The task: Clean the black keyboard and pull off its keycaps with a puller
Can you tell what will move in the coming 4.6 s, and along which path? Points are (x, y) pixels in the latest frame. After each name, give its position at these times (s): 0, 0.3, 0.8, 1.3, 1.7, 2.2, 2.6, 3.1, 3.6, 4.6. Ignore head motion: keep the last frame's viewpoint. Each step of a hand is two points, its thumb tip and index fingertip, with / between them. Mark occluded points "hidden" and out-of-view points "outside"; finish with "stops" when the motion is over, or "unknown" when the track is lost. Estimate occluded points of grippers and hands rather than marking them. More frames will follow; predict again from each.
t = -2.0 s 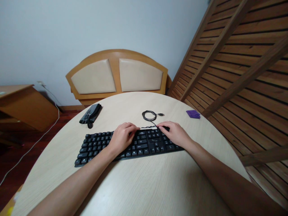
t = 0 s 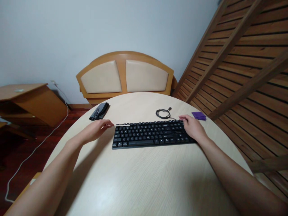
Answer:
white toothbrush: (119, 125) (111, 127) (104, 129) (107, 130) (114, 130) (123, 129) (129, 129) (143, 127) (157, 127) (174, 126)
left hand: (112, 127)/(113, 128) (104, 129)/(106, 130) (99, 127)/(98, 129) (101, 128)/(100, 129) (108, 130)/(107, 131) (113, 131)/(116, 131) (119, 130)/(122, 130) (135, 127)/(138, 127) (149, 127)/(151, 128) (166, 128)/(166, 129)

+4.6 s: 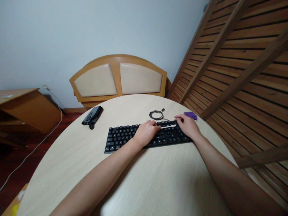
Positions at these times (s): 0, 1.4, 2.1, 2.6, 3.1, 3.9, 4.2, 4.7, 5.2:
white toothbrush: (166, 127) (124, 131) (100, 133) (98, 137) (106, 137) (110, 136) (115, 136) (123, 136) (128, 135)
left hand: (159, 129)/(159, 130) (116, 132)/(118, 133) (95, 132)/(93, 134) (95, 134)/(92, 137) (101, 136)/(100, 138) (102, 136)/(103, 139) (104, 137)/(110, 138) (111, 138)/(118, 137) (111, 139)/(123, 135)

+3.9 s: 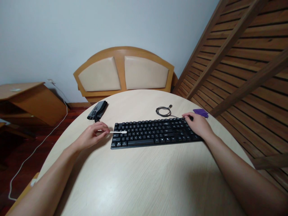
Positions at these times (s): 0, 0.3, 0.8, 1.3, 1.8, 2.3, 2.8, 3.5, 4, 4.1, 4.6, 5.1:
white toothbrush: (116, 132) (121, 132) (129, 132) (134, 131) (143, 131) (158, 130) (163, 129) (146, 129) (166, 130) (167, 133) (155, 133) (142, 134)
left hand: (108, 132)/(109, 134) (110, 133)/(116, 133) (118, 134)/(124, 133) (117, 135)/(129, 132) (128, 133)/(137, 132) (143, 133)/(152, 130) (148, 133)/(157, 130) (132, 131)/(139, 130) (150, 134)/(160, 132) (151, 135)/(161, 134) (139, 135)/(149, 133) (127, 136)/(136, 135)

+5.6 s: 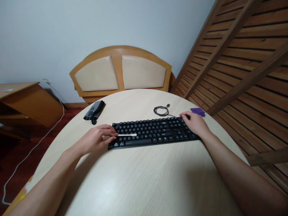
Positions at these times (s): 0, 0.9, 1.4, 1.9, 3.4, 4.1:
white toothbrush: (125, 135) (112, 136) (103, 137) hidden (111, 141) (118, 139)
left hand: (115, 136)/(118, 137) (106, 136)/(103, 139) (99, 137)/(96, 140) unknown

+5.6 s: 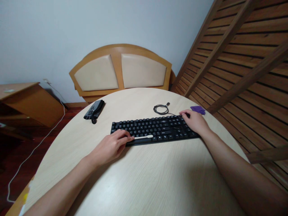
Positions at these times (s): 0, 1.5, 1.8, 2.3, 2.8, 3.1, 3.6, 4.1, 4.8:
white toothbrush: (141, 137) (158, 137) (160, 136) (162, 136) (157, 136) (149, 135) (134, 134) (129, 134) (138, 136)
left hand: (125, 142)/(135, 139) (142, 148)/(151, 139) (143, 148)/(152, 140) (144, 148)/(152, 141) (140, 146)/(148, 138) (133, 144)/(140, 137) (118, 135)/(124, 136) (113, 134)/(118, 135) (124, 137)/(128, 140)

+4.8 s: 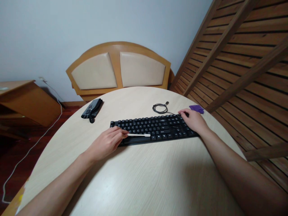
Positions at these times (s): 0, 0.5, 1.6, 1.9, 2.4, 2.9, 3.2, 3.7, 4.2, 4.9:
white toothbrush: (137, 135) (131, 135) (153, 141) (155, 141) (161, 140) (154, 139) (143, 141) (153, 141) (138, 143) (105, 147)
left hand: (123, 137)/(126, 139) (116, 136)/(120, 138) (140, 146)/(143, 146) (143, 145)/(146, 144) (150, 144)/(152, 144) (140, 142)/(144, 143) (129, 144)/(135, 145) (137, 146)/(143, 146) (123, 147)/(128, 148) (88, 150)/(94, 149)

